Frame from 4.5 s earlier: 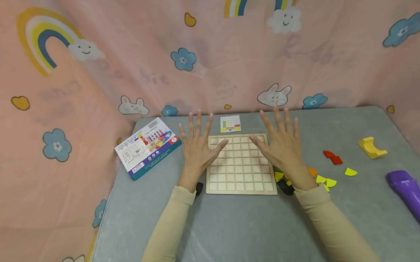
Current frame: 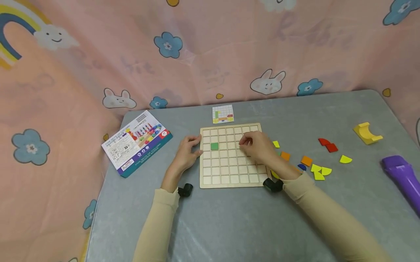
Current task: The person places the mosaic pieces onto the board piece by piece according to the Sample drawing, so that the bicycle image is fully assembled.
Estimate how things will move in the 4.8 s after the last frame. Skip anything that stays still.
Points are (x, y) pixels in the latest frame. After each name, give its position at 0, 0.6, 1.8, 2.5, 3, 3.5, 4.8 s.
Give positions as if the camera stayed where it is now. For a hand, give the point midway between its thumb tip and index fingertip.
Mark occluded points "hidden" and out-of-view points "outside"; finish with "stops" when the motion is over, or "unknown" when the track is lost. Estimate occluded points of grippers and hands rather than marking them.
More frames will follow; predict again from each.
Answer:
green square tile: (275, 157) (275, 156) (246, 149) (217, 154) stops
right hand: (246, 146) (277, 158) (250, 147) (221, 152) (219, 154) (231, 148) (281, 155)

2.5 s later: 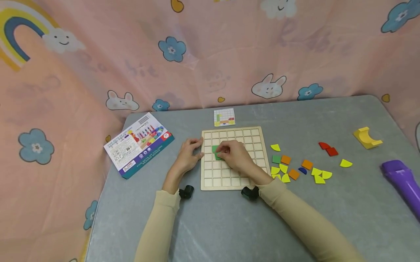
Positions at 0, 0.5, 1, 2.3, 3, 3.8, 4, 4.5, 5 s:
green square tile: (276, 159) (276, 159) (276, 159) (277, 159) (264, 153) (222, 161) (218, 162) stops
right hand: (222, 154) (220, 156) (232, 150) (282, 158) (269, 152) (226, 160) (222, 161) (221, 163) (227, 161)

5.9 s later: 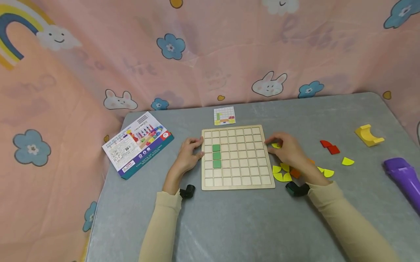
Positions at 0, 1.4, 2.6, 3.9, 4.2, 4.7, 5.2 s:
yellow quarter-circle tile: (276, 146) (270, 145) (226, 148) stops
right hand: (271, 146) (270, 146) (231, 145) (242, 149) (259, 154) (274, 162) (279, 169)

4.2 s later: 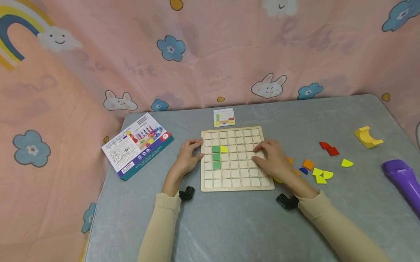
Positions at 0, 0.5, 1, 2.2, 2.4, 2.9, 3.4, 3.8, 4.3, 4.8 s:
yellow quarter-circle tile: hidden hidden (276, 171) (241, 162) (229, 162) (210, 172) stops
right hand: (259, 155) (274, 163) (278, 171) (244, 163) (231, 164) (215, 170) (213, 173) (221, 175) (262, 176) (282, 181)

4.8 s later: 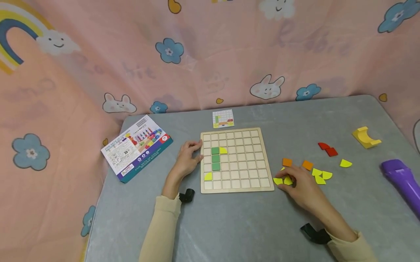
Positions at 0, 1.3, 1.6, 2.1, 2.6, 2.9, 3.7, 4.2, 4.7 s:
yellow quarter-circle tile: (278, 181) (226, 172) (215, 174) stops
yellow quarter-circle tile: (283, 170) (283, 170) (283, 170) (283, 170) (283, 170) (284, 170) (285, 172) (265, 167) (224, 181)
right hand: (281, 181) (226, 175) (221, 173) (219, 173) (232, 172) (256, 169) (288, 172) (267, 167) (227, 181)

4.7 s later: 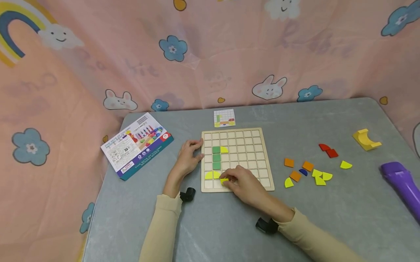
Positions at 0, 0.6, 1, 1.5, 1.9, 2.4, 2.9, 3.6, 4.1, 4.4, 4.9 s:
yellow quarter-circle tile: (224, 180) (208, 183) stops
yellow quarter-circle tile: (289, 183) (289, 183) (289, 183) (289, 183) (289, 183) (288, 183) (289, 183) (245, 171) (219, 176) (218, 183) (217, 184)
right hand: (228, 181) (213, 182) (214, 182) (233, 173) (269, 172) (290, 180) (289, 185) (247, 172) (226, 177) (223, 180) (223, 181)

